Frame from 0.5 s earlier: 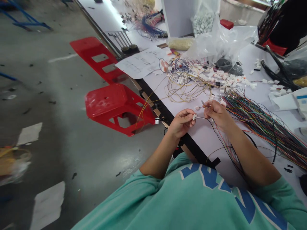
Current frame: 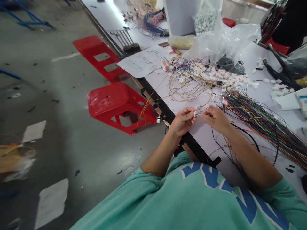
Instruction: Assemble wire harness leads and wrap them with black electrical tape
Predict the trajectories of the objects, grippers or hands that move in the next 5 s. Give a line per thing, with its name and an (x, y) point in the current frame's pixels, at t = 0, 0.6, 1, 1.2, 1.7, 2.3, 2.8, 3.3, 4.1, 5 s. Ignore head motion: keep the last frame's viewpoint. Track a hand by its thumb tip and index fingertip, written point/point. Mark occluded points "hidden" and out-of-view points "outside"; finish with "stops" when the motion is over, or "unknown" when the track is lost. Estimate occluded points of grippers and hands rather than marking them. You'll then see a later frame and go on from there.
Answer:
left hand: (197, 112)/(193, 112) (197, 114)/(194, 112) (199, 118)/(196, 116) (198, 116)/(195, 115) (197, 114)/(194, 112) (197, 114)/(194, 113) (198, 114)/(195, 114) (197, 114)/(194, 113) (199, 116)/(197, 115) (201, 119)/(199, 116)
right hand: (202, 116)/(207, 120) (203, 118)/(208, 120) (199, 118)/(205, 121) (197, 117)/(202, 121) (203, 110)/(199, 114) (202, 115)/(202, 117) (200, 116)/(202, 118) (199, 114)/(197, 114) (203, 117)/(202, 119) (202, 118)/(203, 121)

